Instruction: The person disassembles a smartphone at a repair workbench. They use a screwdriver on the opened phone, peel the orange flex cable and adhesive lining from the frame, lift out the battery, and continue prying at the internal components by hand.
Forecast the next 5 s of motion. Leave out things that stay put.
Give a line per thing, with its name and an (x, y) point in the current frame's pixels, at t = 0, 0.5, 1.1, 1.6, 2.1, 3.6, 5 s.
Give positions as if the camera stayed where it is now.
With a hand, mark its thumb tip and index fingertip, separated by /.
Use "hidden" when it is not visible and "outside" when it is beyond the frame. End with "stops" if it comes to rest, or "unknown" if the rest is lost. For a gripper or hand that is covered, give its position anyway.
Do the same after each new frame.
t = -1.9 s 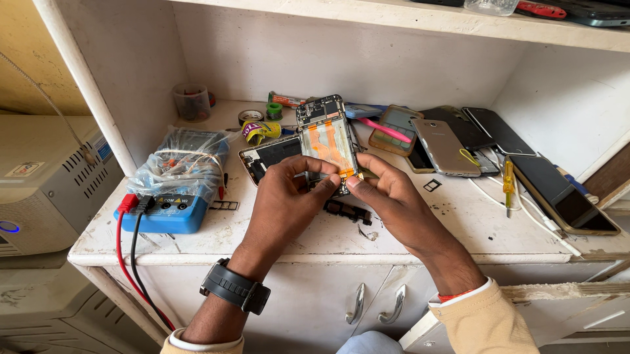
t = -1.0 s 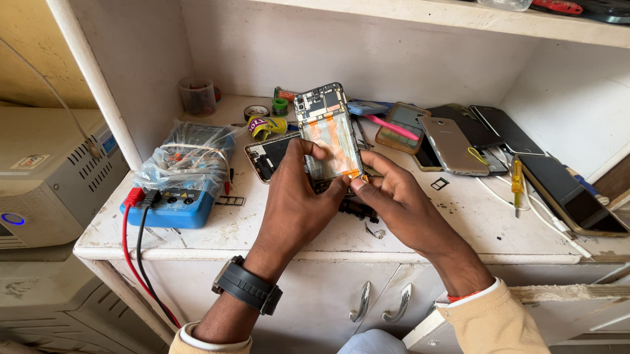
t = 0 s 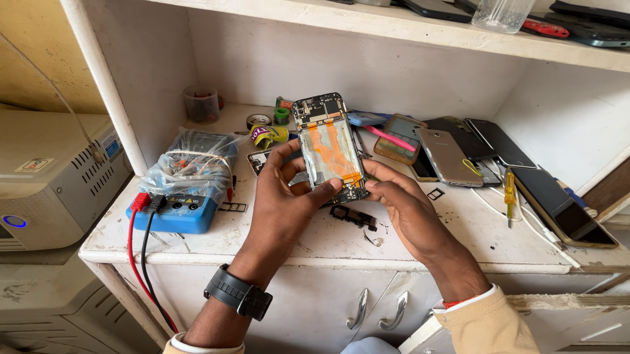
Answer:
opened phone frame with orange flex cable: (330, 148) (330, 147) (332, 149) (332, 146) (331, 147) (329, 149) (295, 133)
left hand: (339, 184)/(307, 142) (340, 185)/(306, 142) (340, 188)/(308, 132) (341, 186)/(306, 131) (343, 186)/(310, 135) (328, 177)/(308, 144) (290, 167)/(276, 133)
right hand: (375, 184)/(359, 166) (365, 187)/(349, 169) (364, 193)/(348, 169) (367, 186)/(350, 174) (369, 185)/(354, 168) (362, 186)/(348, 166) (363, 214)/(349, 184)

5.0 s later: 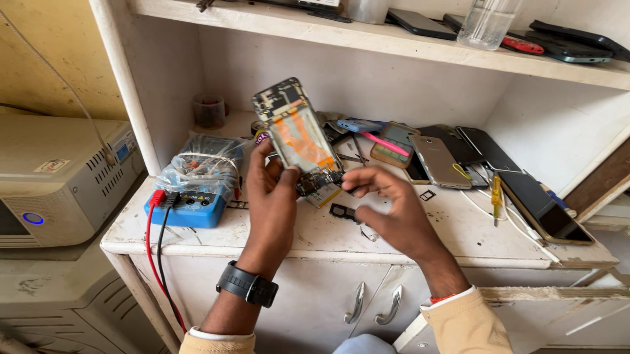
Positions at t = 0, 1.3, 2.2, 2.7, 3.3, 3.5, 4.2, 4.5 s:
opened phone frame with orange flex cable: (297, 138) (304, 143) (330, 148) (332, 148) (335, 150) (336, 150) (335, 147) (334, 145)
small black speaker module: (345, 213) (352, 195) (343, 193) (343, 194) (342, 196) (343, 195) stops
left hand: (293, 168)/(280, 137) (298, 172)/(284, 141) (324, 178)/(314, 145) (324, 178)/(315, 145) (326, 180)/(321, 147) (328, 191)/(323, 145) (329, 197)/(317, 143) (331, 196)/(318, 144)
right hand: (360, 213)/(347, 184) (352, 204)/(356, 186) (351, 195)/(360, 170) (350, 195)/(363, 171) (351, 195)/(364, 174) stops

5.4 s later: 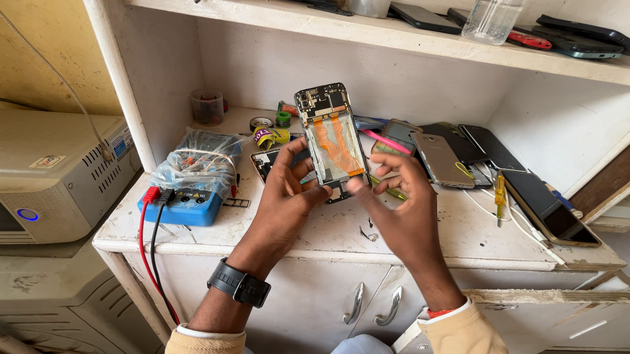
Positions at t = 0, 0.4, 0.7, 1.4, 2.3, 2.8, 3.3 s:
opened phone frame with orange flex cable: (332, 142) (330, 140) (334, 140) (306, 139) (309, 144) (300, 143) (298, 144)
thin green screwdriver: (391, 191) hidden hidden hidden (445, 158) (468, 188) (487, 187)
left hand: (329, 191)/(316, 139) (326, 190)/(312, 137) (330, 191)/(317, 138) (323, 174)/(309, 144) (324, 179)/(315, 149) (318, 176)/(306, 146) (317, 175)/(302, 149)
right hand: (355, 185)/(373, 161) (366, 181)/(356, 172) (365, 183)/(355, 175) (382, 162)/(366, 158) (448, 144)/(442, 147) (459, 191)/(450, 186) (483, 180)/(470, 191)

